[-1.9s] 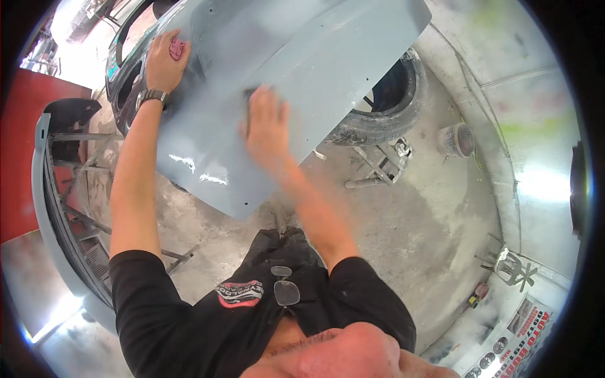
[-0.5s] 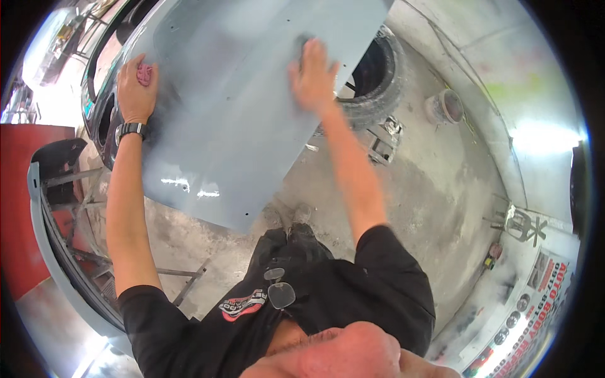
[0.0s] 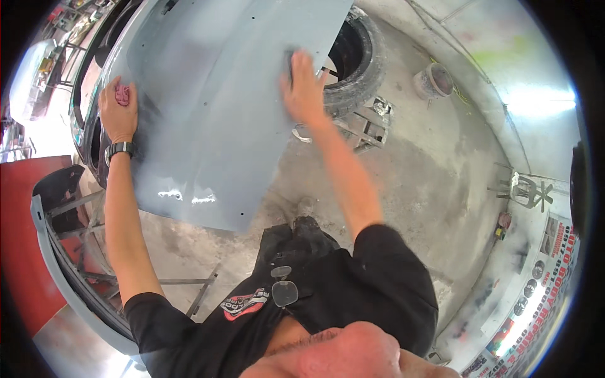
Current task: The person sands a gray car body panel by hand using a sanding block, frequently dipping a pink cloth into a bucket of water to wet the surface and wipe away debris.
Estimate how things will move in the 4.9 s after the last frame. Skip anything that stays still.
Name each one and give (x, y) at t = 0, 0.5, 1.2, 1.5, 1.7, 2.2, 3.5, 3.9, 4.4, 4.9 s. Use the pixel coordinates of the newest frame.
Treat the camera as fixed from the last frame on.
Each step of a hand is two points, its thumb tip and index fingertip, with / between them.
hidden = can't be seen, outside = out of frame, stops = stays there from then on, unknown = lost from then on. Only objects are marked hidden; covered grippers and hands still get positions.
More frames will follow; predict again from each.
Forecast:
pink cloth: (122, 94) (123, 93) (122, 93) (121, 100) (124, 92) (128, 87) (121, 100) (121, 99) (130, 91) (206, 181)
dark sanding block: (293, 64) (309, 83) (288, 68) (255, 104) (289, 47) (297, 24) (251, 140) (224, 115) (212, 137) (276, 133)
left hand: (132, 81)/(119, 75) (133, 82)/(120, 75) (131, 82)/(119, 74) (129, 87)/(117, 80) (134, 79)/(122, 72) (135, 78)/(122, 70) (128, 87)/(116, 80) (128, 87)/(116, 81) (133, 82)/(121, 73) (206, 170)/(197, 159)
right hand: (280, 86)/(299, 60) (301, 93)/(310, 75) (285, 83)/(291, 60) (258, 111)/(265, 85) (290, 64)/(293, 45) (280, 48)/(282, 29) (266, 139)/(260, 112) (233, 125)/(230, 96) (214, 154)/(209, 126) (267, 153)/(264, 126)

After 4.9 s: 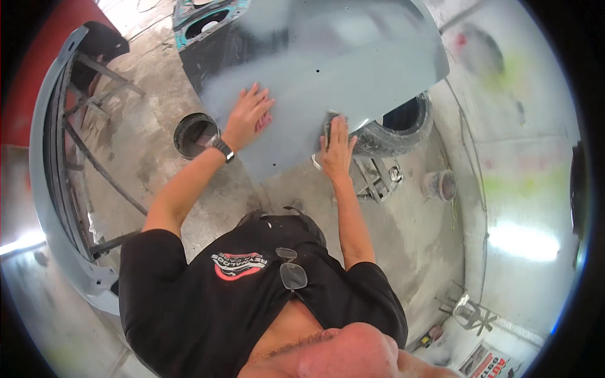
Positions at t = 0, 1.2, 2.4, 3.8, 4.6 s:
pink cloth: (263, 120) (253, 176) hidden (320, 10) (273, 2)
dark sanding block: (332, 128) (274, 117) hidden (355, 33) (380, 30)
left hand: (268, 114)/(273, 99) (264, 172)/(253, 160) (214, 157)/(211, 158) (330, 0)/(328, 1) (278, 4)/outside
right hand: (314, 138)/(328, 117) (285, 117)/(279, 114) (352, 71)/(368, 64) (328, 38)/(338, 24) (364, 25)/(373, 19)

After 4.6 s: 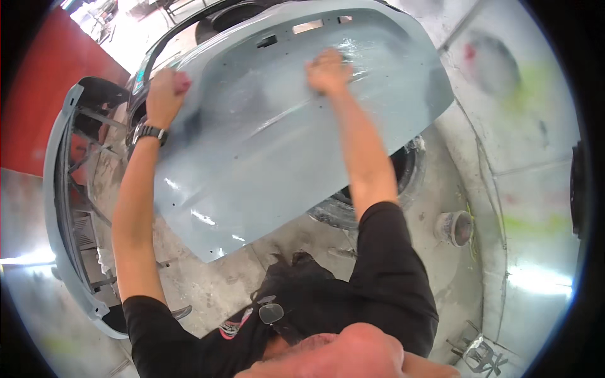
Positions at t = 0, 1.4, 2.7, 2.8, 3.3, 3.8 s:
pink cloth: (180, 82) (174, 95) (169, 93) (178, 85) (176, 89) (176, 92)
dark sanding block: (331, 62) (247, 83) (299, 110) (351, 85) (369, 78) (349, 73)
left hand: (186, 81)/(178, 74) (176, 99)/(167, 87) (173, 95)/(162, 85) (181, 86)/(171, 75) stops
right hand: (307, 63)/(321, 50) (230, 104)/(235, 79) (278, 124)/(281, 106) (324, 94)/(334, 84) (342, 78)/(352, 72) (331, 70)/(341, 59)

